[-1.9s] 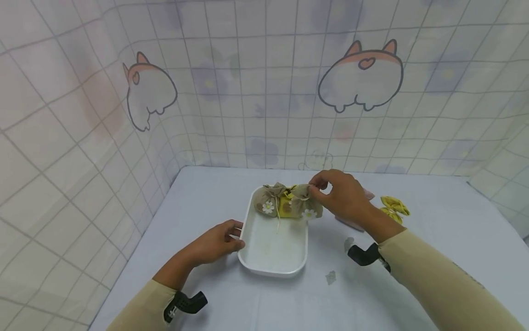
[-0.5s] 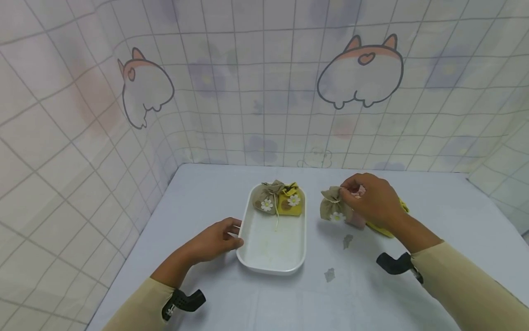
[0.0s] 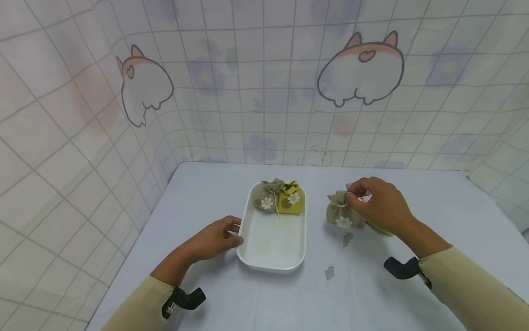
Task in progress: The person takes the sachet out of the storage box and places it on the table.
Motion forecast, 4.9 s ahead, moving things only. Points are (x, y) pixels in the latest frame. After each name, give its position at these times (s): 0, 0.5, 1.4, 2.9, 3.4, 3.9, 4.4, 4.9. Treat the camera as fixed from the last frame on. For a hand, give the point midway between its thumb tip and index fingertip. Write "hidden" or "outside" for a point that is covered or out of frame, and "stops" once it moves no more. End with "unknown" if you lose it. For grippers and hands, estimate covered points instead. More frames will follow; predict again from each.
beige drawstring sachet with white flower: (341, 212) (347, 216) (350, 227) stops
right hand: (345, 194) (353, 197) (344, 192) (309, 187) (301, 187) (299, 187) (297, 186) (294, 186)

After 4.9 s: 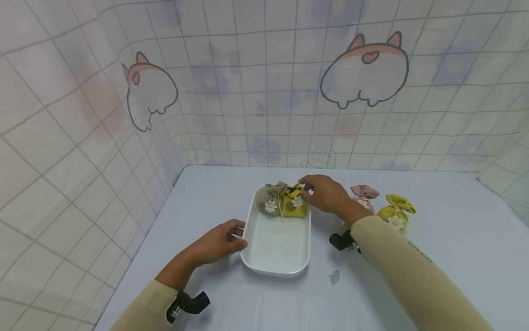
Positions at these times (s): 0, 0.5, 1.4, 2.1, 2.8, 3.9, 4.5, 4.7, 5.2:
yellow drawstring sachet with white flower: (294, 203) (294, 203) (295, 204) (295, 205) (296, 197) (317, 197) (334, 199) (337, 197) (345, 197)
right hand: (298, 188) (297, 190) (299, 188) (298, 187) (303, 180) (320, 178) (338, 179) (342, 179) (351, 179)

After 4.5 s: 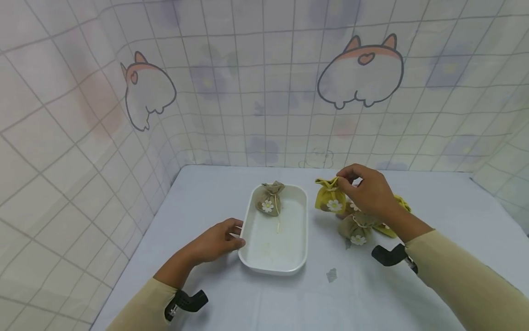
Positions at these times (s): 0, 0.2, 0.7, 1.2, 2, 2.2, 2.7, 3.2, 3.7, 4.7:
yellow drawstring sachet with white flower: (331, 198) (333, 196) (341, 196) (348, 195) (369, 198) (373, 199) (388, 202) (401, 207) (404, 214) (391, 238)
right hand: (335, 178) (339, 178) (347, 178) (356, 178) (377, 179) (383, 180) (399, 184) (411, 187) (414, 194) (414, 200)

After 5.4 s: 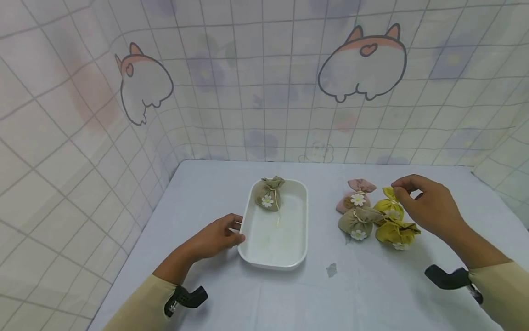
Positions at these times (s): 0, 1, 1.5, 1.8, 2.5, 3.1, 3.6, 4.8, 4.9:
right hand: (388, 187) (350, 183) (337, 181) (331, 180) (318, 179) (308, 179) (303, 180) (291, 181) (289, 181)

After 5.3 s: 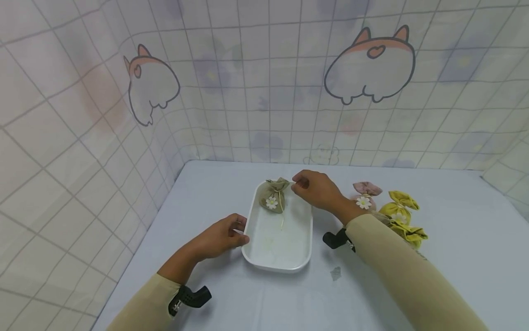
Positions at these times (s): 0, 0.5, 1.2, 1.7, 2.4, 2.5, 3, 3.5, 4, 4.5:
beige drawstring sachet with white flower: (272, 198) (272, 198) (273, 199) (284, 206) (295, 195) (296, 194) (309, 189) (326, 188) (331, 196) (331, 214)
right hand: (291, 184) (288, 183) (284, 187) (288, 188) (302, 179) (304, 177) (315, 171) (333, 171) (337, 179) (338, 182)

